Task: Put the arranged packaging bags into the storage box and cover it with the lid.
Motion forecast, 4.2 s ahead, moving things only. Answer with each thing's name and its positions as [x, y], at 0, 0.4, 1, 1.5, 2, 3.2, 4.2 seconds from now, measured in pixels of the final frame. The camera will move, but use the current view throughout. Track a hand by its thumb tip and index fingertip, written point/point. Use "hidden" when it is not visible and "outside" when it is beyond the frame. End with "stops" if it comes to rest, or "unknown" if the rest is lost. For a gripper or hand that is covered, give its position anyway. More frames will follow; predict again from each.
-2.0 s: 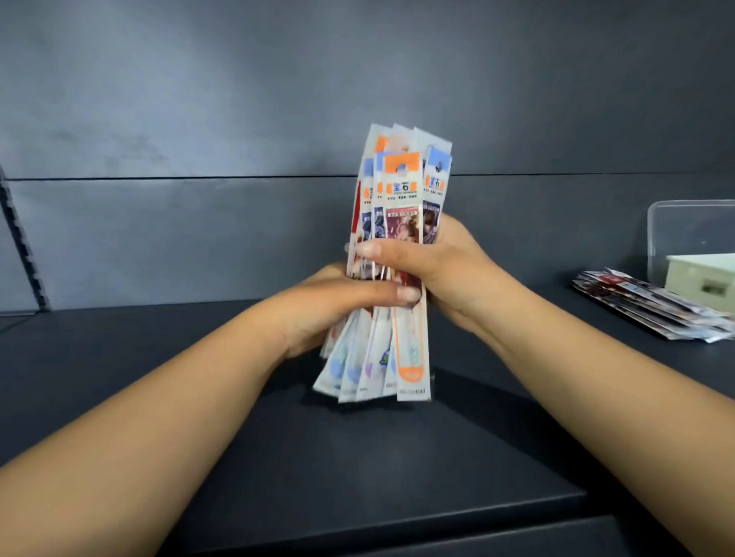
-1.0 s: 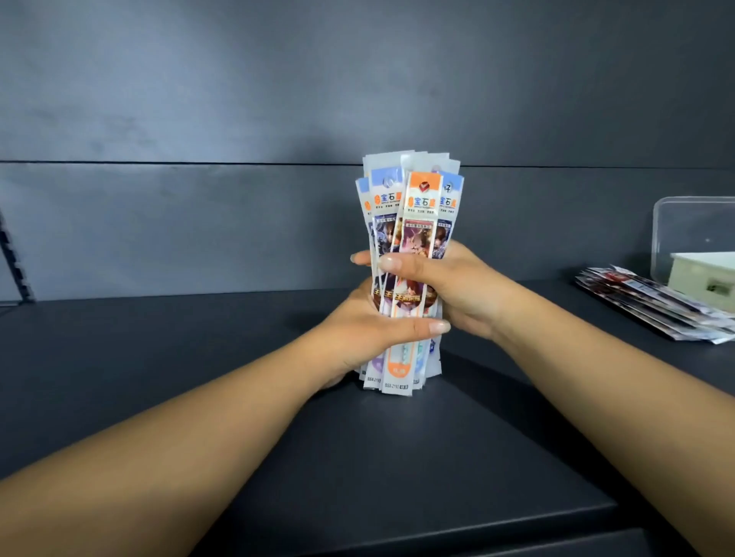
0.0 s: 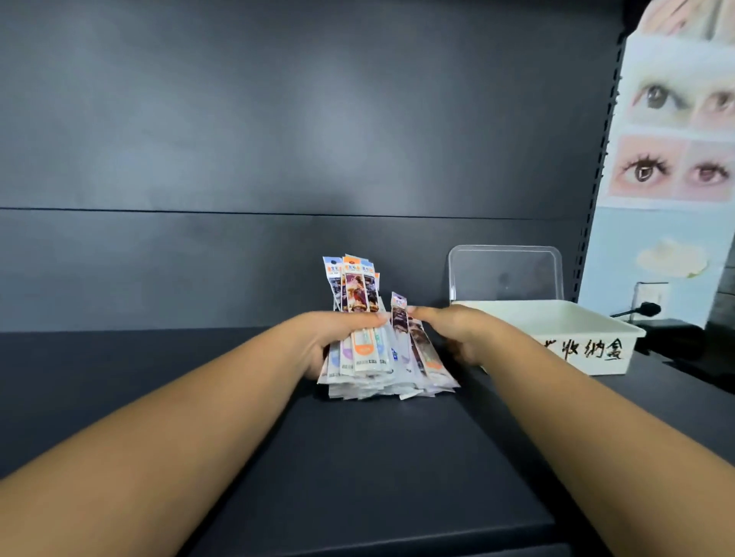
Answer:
bundle of colorful pen refill packets: [358, 319] [382, 341] [393, 344] [392, 326] [393, 304] [412, 297] [419, 282]
left hand: [393, 325]/[390, 344] [392, 313]/[390, 338] [398, 321]/[406, 340] [406, 313]/[409, 314] [412, 351]/[416, 302] [436, 346]/[388, 254] [462, 343]/[437, 270]
right hand: [396, 306]/[414, 324] [403, 311]/[406, 328] [381, 305]/[380, 336] [383, 290]/[376, 305] [373, 318]/[371, 265] [387, 266]/[400, 243] [381, 281]/[384, 263]

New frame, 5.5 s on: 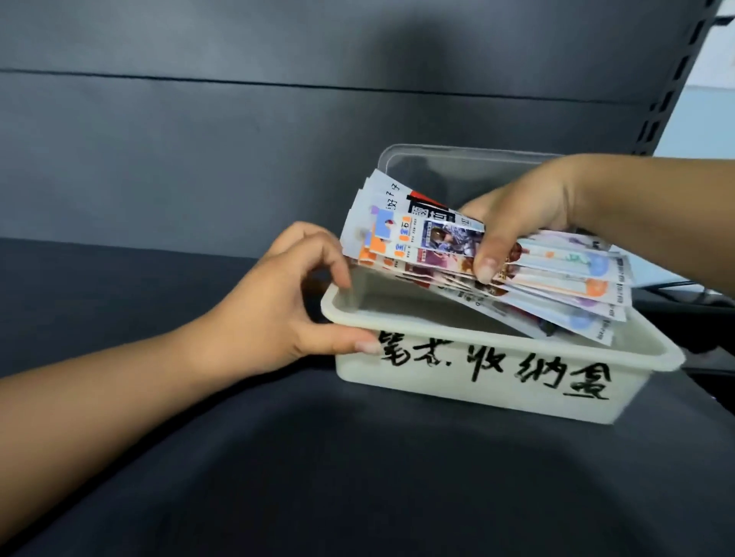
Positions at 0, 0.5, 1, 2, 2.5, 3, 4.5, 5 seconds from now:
clear plastic lid: [477, 184] [477, 184] [477, 184] [477, 184] [477, 184] [477, 184] [474, 206] [487, 177]
left hand: [381, 348]/[366, 297] [391, 323]/[348, 311] [405, 348]/[355, 320] unknown

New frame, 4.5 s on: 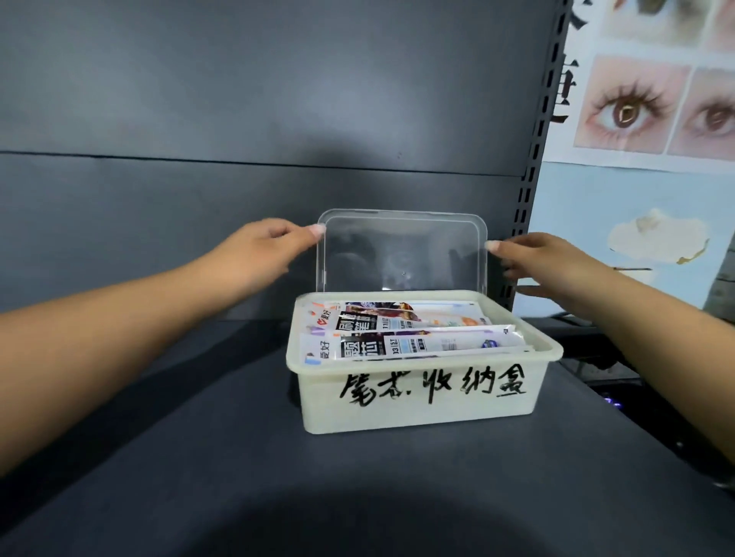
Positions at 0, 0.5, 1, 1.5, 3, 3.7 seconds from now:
clear plastic lid: [402, 257] [407, 234] [426, 329] [417, 324] [415, 318] [415, 307]
white labeled storage box: [419, 368] [419, 368] [422, 366] [418, 362] [418, 356] [417, 348]
left hand: [333, 225]/[325, 245] [328, 224]/[324, 199] [317, 374]/[357, 325] [348, 375]/[359, 332] [376, 274]/[357, 273] [375, 306]/[373, 297]
right hand: [480, 243]/[487, 249] [511, 205]/[476, 235] [537, 313]/[498, 317] [537, 350]/[525, 320] [429, 283]/[435, 270] [481, 295]/[486, 324]

